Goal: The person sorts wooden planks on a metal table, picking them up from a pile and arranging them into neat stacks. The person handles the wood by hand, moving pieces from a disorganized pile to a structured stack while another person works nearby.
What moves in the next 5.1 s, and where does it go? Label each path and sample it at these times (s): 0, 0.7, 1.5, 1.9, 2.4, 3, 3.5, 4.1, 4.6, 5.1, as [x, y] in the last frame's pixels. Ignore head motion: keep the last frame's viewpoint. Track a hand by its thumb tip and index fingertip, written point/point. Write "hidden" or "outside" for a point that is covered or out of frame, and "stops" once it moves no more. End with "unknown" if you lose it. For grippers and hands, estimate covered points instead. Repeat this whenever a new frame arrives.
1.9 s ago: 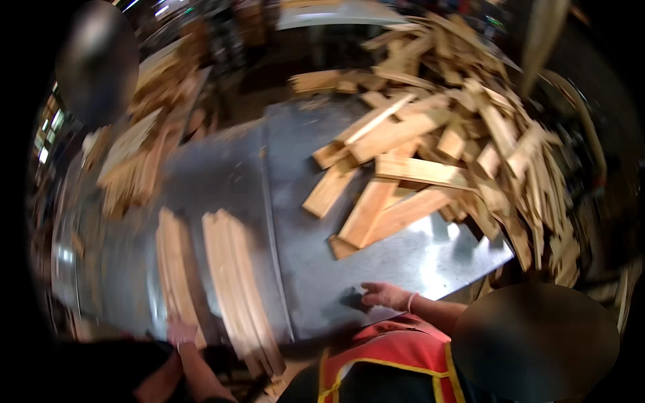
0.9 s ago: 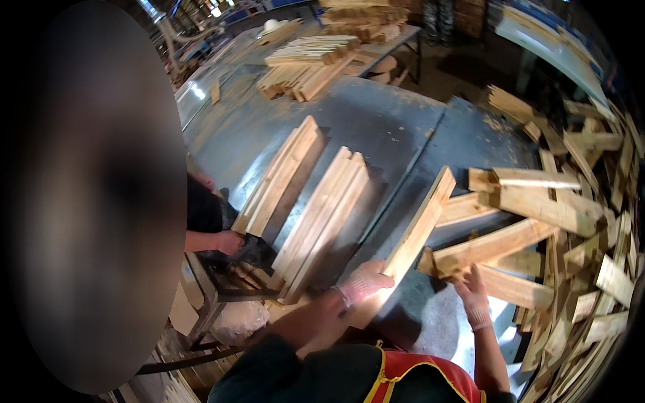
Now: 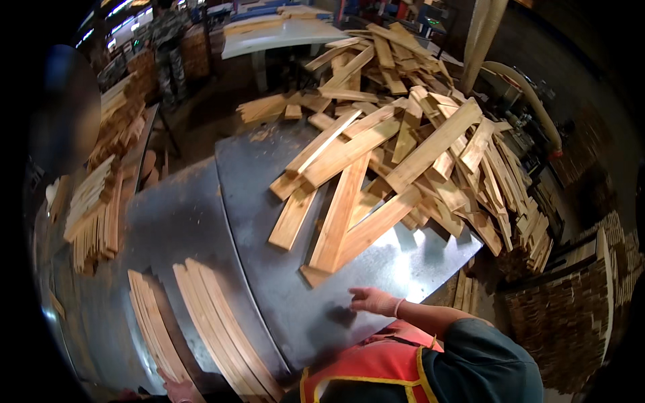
pale wooden plank: [163, 330] [170, 349] stops
broad tan wooden plank: hidden [389, 197] [263, 327] [238, 332] [238, 332] [238, 332] hidden hidden hidden hidden
broad knotted wooden plank: [434, 145] [434, 145] [434, 145] [434, 145] [348, 185] [260, 305] [239, 335] [236, 340] [236, 340] hidden
orange-grained wooden plank: [340, 212] [340, 212] [340, 212] [340, 212] [340, 212] [340, 212] [340, 212] [342, 219] [299, 312] [250, 328]
left hand: [187, 384]/[157, 369] [362, 298]/[337, 264] [232, 369]/[215, 373] [238, 371]/[218, 373] [274, 379]/[242, 375] [295, 348]/[295, 339] [234, 364]/[232, 366] [238, 389]/[215, 391] outside [258, 401]/[254, 392]
right hand: [350, 307]/[349, 291] [376, 232]/[375, 223] [266, 340]/[261, 329] [292, 287]/[281, 268] [370, 196]/[352, 169] [271, 297]/[271, 295] [254, 357]/[253, 343] [348, 193]/[355, 192] [306, 321]/[300, 311] [266, 353]/[264, 345]

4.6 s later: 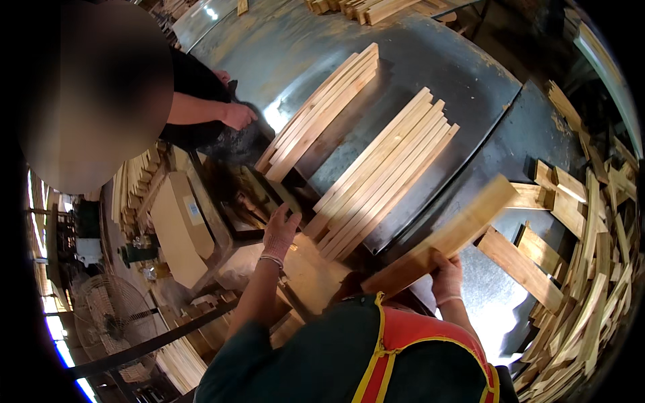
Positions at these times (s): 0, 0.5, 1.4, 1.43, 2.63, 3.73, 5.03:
orange-grained wooden plank: [443, 240] [408, 197] hidden hidden hidden hidden hidden
short knotted wooden plank: [371, 149] [371, 149] [451, 81] [452, 69] [479, 75] stops
long tan wooden plank: hidden hidden [596, 228] [596, 228] [441, 236] [468, 150] [421, 174]
flat light wooden plank: hidden hidden hidden hidden [491, 209] [434, 183] [412, 199]
left hand: [299, 216]/[287, 205] [319, 230]/[324, 221] [431, 101]/[432, 98] [433, 93]/[433, 89] [365, 178]/[354, 165] [417, 206]/[410, 183] [377, 162]/[357, 155]
right hand: [440, 252]/[444, 240] [389, 224]/[390, 216] [445, 239]/[445, 227] [453, 239]/[453, 227] [404, 246]/[405, 242] [408, 209]/[421, 185] [413, 188]/[418, 188]

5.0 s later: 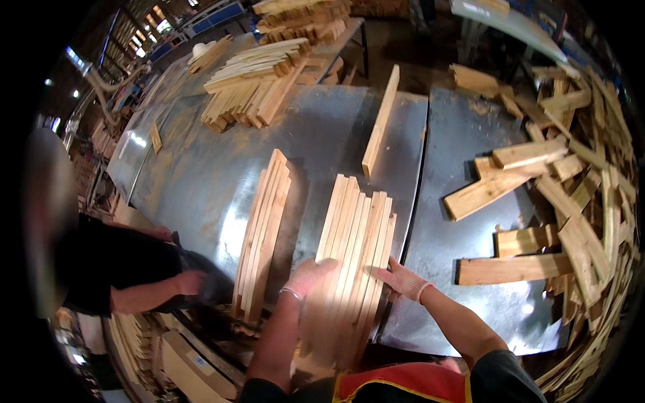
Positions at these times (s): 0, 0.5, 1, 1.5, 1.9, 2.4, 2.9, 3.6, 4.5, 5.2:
bundle of pale wooden planks: [348, 262] [322, 182] [320, 272] [332, 274] stops
reddish wooden plank: [514, 269] [514, 269] [514, 269] [514, 269] [519, 268] [466, 309] [437, 305] [367, 275] hidden hidden
light tan wooden plank: hidden hidden hidden hidden [577, 220] [577, 220] [577, 220] [579, 224] [525, 247] [405, 273]
golden wooden plank: hidden hidden hidden hidden [585, 264] [585, 264] [575, 243] [579, 264] [508, 278] [485, 310]
left hand: [332, 264]/[313, 261] [301, 228]/[288, 194] [294, 281]/[295, 261] [285, 289]/[288, 284] [343, 327]/[347, 304] [448, 329]/[458, 293] [430, 346]/[430, 315] [356, 312]/[351, 286] [455, 330]/[462, 300] [412, 314]/[397, 290]
right hand: [374, 272]/[379, 264] [361, 241]/[406, 173] [352, 309]/[376, 275] [368, 315]/[371, 292] [497, 281]/[505, 254] [544, 281]/[555, 257] [580, 268]/[587, 245] [571, 259]/[582, 231] [526, 281]/[533, 273] [464, 323]/[477, 299]

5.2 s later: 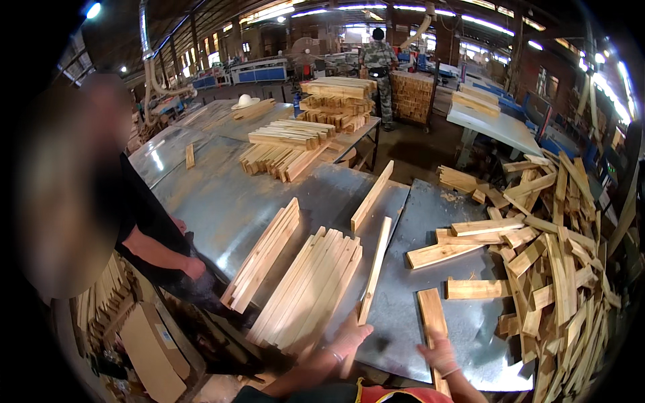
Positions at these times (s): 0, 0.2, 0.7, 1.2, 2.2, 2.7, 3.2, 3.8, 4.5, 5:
light tan wooden plank: [370, 287] [374, 291] [345, 298] [345, 298] hidden hidden hidden hidden hidden hidden
golden wooden plank: [435, 338] [439, 340] [427, 336] [383, 310] [338, 307] hidden hidden hidden hidden hidden
yellowish knotted wooden plank: [445, 253] [445, 253] [445, 253] [445, 253] [446, 251] [431, 301] [403, 327] [406, 319] [349, 303] hidden
wide honey-colored wooden plank: [474, 237] [474, 237] [474, 237] [474, 237] [461, 247] [471, 271] [434, 271] [440, 261] [382, 282] [350, 305]
left hand: [371, 327]/[362, 309] [355, 327]/[351, 316] [328, 319]/[331, 302] [338, 342]/[326, 319] [422, 276]/[419, 253] [404, 340]/[402, 324] [368, 376]/[374, 369] [403, 300]/[393, 282] [368, 352]/[362, 335] [277, 370]/[266, 360]
right hand: [417, 348]/[429, 331] [449, 360]/[473, 346] [418, 351]/[435, 328] [384, 307]/[380, 301] [490, 249]/[484, 251] [495, 274]/[492, 269] [401, 323]/[394, 322] [396, 334]/[394, 331] [403, 290]/[384, 292] [349, 308]/[350, 314]

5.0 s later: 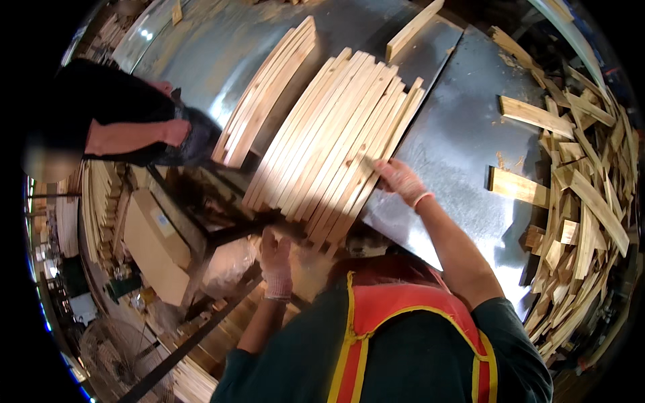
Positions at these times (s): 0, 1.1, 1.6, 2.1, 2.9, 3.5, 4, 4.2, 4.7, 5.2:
small bundle of knotted planks: [365, 166] [448, 72] [382, 157] [368, 155] [360, 151] stops
long pale wooden plank: hidden [553, 146] [553, 146] [553, 146] [512, 130] [457, 178] [375, 172] stops
left hand: [283, 240]/[271, 228] [457, 116]/[421, 68] [339, 162]/[346, 145] [289, 133]/[276, 129] [400, 227]/[398, 193] [319, 238]/[310, 212] [316, 248]/[318, 225] [327, 246]/[315, 226] [333, 246]/[333, 234] [336, 252]/[334, 241]
right hand: [375, 161]/[375, 167] [442, 109]/[464, 81] [379, 190]/[390, 165] [361, 177]/[375, 160] [517, 151]/[521, 123] [483, 153]/[476, 154] [371, 225]/[369, 207] [374, 243]/[373, 223] [360, 237]/[357, 212] [361, 239]/[356, 216]

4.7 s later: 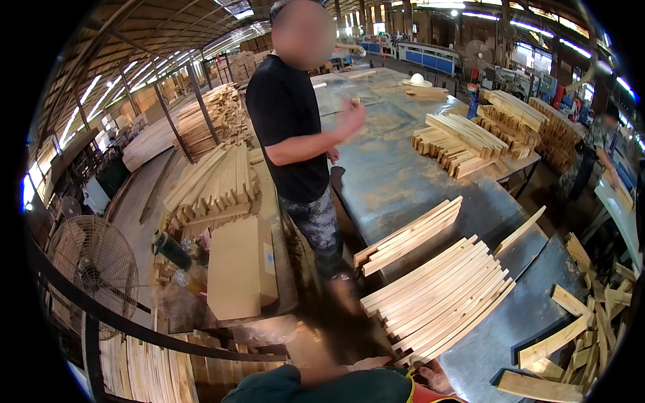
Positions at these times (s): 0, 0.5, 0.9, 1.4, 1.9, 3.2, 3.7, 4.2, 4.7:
broad brownish wooden plank: [539, 388] [539, 388] [539, 388] [539, 388] [539, 388] [539, 388] [539, 388] [535, 354] [528, 358]
left hand: [389, 369]/[390, 361] [392, 373]/[390, 366] [394, 372]/[393, 366] [396, 370]/[391, 367] [383, 367]/[383, 360] [408, 276]/[399, 265] [369, 249]/[372, 223] [407, 280]/[416, 254] [446, 372]/[453, 356]
right hand: [420, 369]/[423, 353] [418, 371]/[420, 355] [419, 370]/[419, 355] [419, 369]/[420, 354] [417, 371]/[417, 354] [431, 336]/[440, 332] [427, 335]/[441, 335] [514, 368]/[517, 372] [526, 383]/[540, 380]

